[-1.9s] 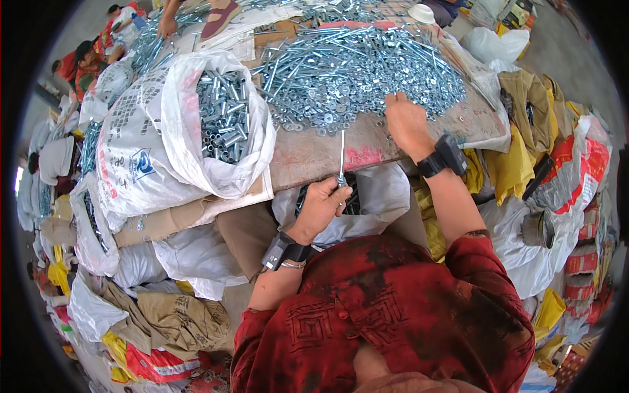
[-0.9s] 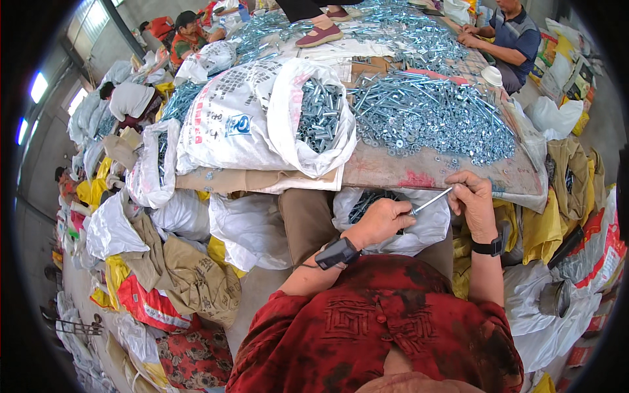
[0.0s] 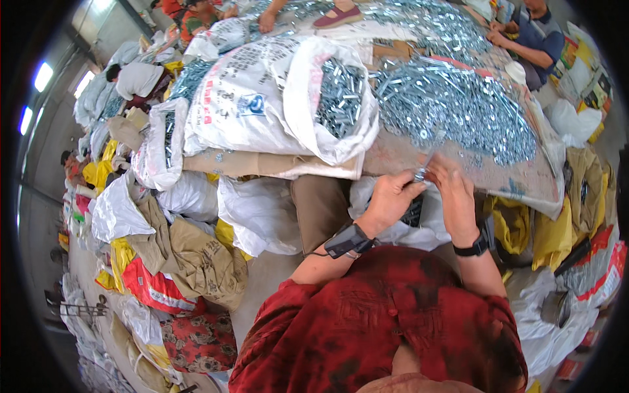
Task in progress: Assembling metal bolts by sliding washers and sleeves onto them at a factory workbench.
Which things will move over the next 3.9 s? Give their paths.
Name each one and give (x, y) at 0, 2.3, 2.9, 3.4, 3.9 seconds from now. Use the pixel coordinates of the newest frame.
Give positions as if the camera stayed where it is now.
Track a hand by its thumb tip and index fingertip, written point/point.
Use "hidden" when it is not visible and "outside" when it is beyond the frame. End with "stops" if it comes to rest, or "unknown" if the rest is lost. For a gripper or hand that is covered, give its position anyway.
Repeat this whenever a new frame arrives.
long silver bolt: hidden (469, 168) (460, 183) (446, 172) (399, 165)
short metal sleeve: hidden (407, 174) (420, 193) (418, 169) (406, 189)
left hand: (417, 180)/(411, 187) (397, 164)/(408, 165) (420, 175)/(433, 183) (410, 164)/(417, 167) (410, 176)/(413, 184)
right hand: (454, 167)/(428, 160) (489, 163)/(484, 159) (498, 173)/(484, 173) (482, 174)/(467, 170) (428, 154)/(424, 149)

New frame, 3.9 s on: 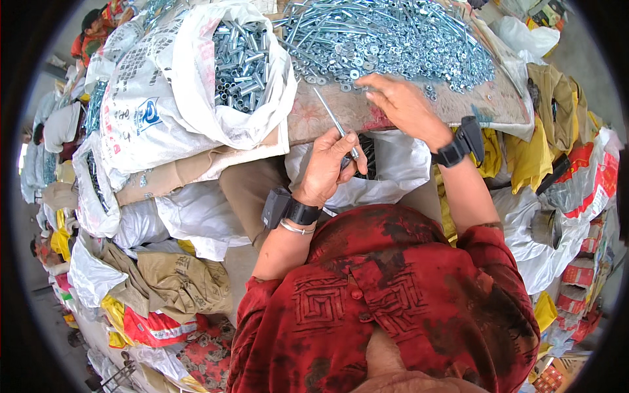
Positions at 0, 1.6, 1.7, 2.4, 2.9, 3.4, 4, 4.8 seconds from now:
long silver bolt: (335, 122) (389, 152) (390, 151) (360, 122) (388, 137) (406, 151) (367, 131) (410, 131)
left hand: (352, 132)/(357, 140) (373, 175)/(362, 170) (373, 174)/(362, 168) (368, 156)/(367, 158) (380, 168)/(371, 166) (390, 174)/(380, 169) (367, 139)/(360, 141) (387, 161)/(376, 158)
right hand: (369, 99)/(362, 94) (415, 132)/(412, 133) (416, 133)/(411, 134) (430, 91)/(434, 85) (411, 116)/(404, 109) (427, 134)/(423, 128) (374, 130)/(349, 122) (400, 123)/(398, 129)

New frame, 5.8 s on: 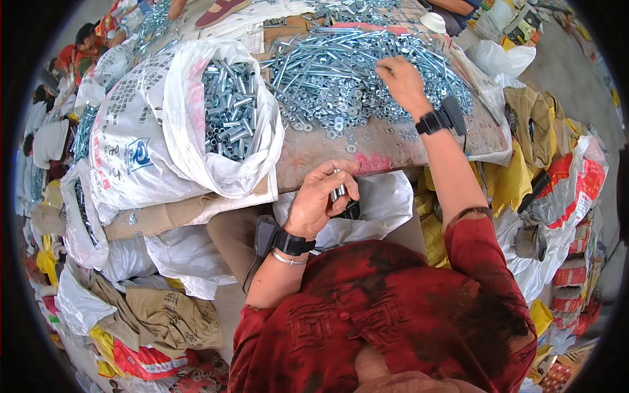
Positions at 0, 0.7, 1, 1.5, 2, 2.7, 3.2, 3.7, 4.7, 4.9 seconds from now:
long silver bolt: hidden (393, 138) (384, 151) (346, 168) (317, 158) (310, 155) (339, 145) (378, 162) (340, 152) (342, 151)
short metal sleeve: hidden (333, 164) (334, 176) (308, 165) (336, 187) (332, 182) hidden hidden hidden hidden
left hand: (342, 171)/(351, 167) (321, 161)/(337, 149) (328, 170)/(342, 159) (299, 159)/(309, 160) (334, 167)/(338, 175) (330, 164)/(334, 177) (352, 176)/(347, 176) (357, 190)/(353, 182) (351, 187)/(350, 188) (353, 186)/(353, 188)
right hand: (379, 70)/(380, 68) (414, 128)/(409, 125) (428, 135)/(418, 132) (379, 169)/(372, 180) (335, 134)/(342, 133) (338, 131)/(341, 124) (348, 125)/(352, 126) (390, 137)/(391, 137) (389, 120)/(386, 108) (422, 112)/(423, 100)

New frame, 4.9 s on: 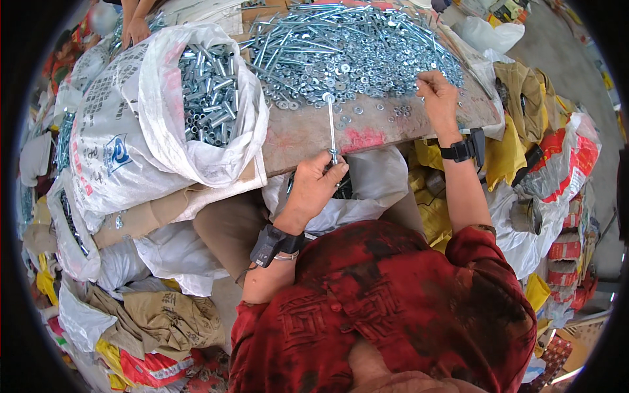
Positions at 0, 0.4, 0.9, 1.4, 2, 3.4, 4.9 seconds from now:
long silver bolt: (332, 130) (340, 134) (341, 136) (351, 136) (366, 134) (370, 136) hidden
right hand: (413, 88)/(413, 76) (408, 91)/(406, 82) (406, 101)/(410, 95) (369, 103)/(367, 102) (379, 109)/(376, 113) (356, 134)/(356, 137) (419, 55)/(420, 52)

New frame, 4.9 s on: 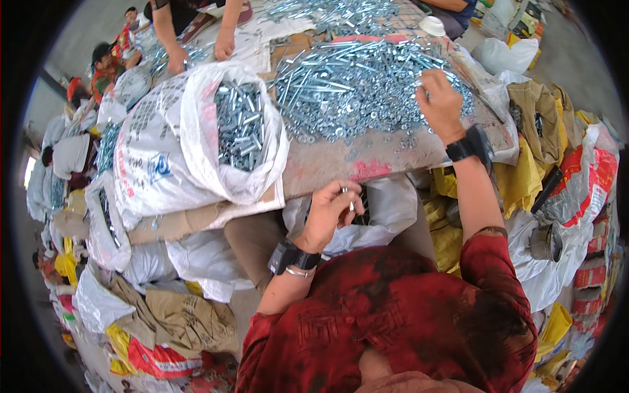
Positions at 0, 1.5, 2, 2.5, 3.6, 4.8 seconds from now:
long silver bolt: hidden (338, 183) (343, 176) (340, 175) (375, 192) (327, 173)
short metal sleeve: (345, 191) (319, 179) (359, 202) (351, 204) (368, 227) hidden
left hand: (350, 193)/(358, 189) (305, 172)/(320, 177) (357, 188)/(361, 194) (356, 192)/(357, 197) (377, 223)/(378, 226) (337, 194)/(338, 197)
right hand: (421, 86)/(421, 83) (375, 196)/(373, 196) (410, 128)/(410, 128) (394, 130)/(397, 127) (389, 151)/(383, 146) (374, 132)/(370, 121)

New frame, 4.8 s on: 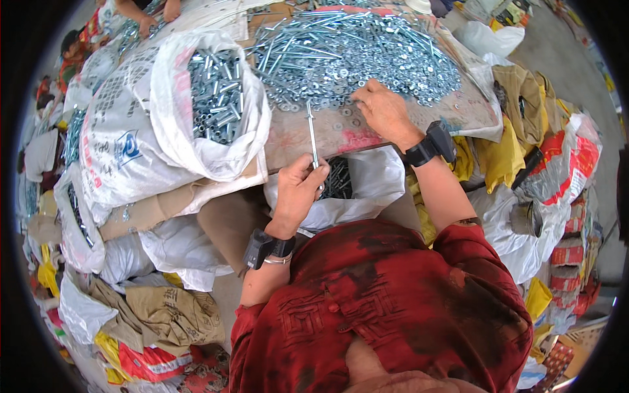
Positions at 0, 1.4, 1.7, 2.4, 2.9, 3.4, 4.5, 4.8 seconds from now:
long silver bolt: (313, 143) (375, 151) (379, 142) (364, 148) (346, 162) (357, 157) hidden hidden
left hand: (325, 167)/(326, 169) (361, 184)/(349, 181) (364, 181)/(352, 176) (345, 177)/(336, 176) (344, 175)/(334, 170) (346, 176)/(345, 181) (79, 154)/(67, 157) (85, 136)/(75, 145)
right hand: (361, 102)/(357, 91) (394, 125)/(388, 129) (375, 160)/(367, 153) (354, 136)/(341, 135) (344, 150)/(350, 155) (353, 161)/(356, 167) (377, 112)/(377, 113) (384, 117)/(383, 117)

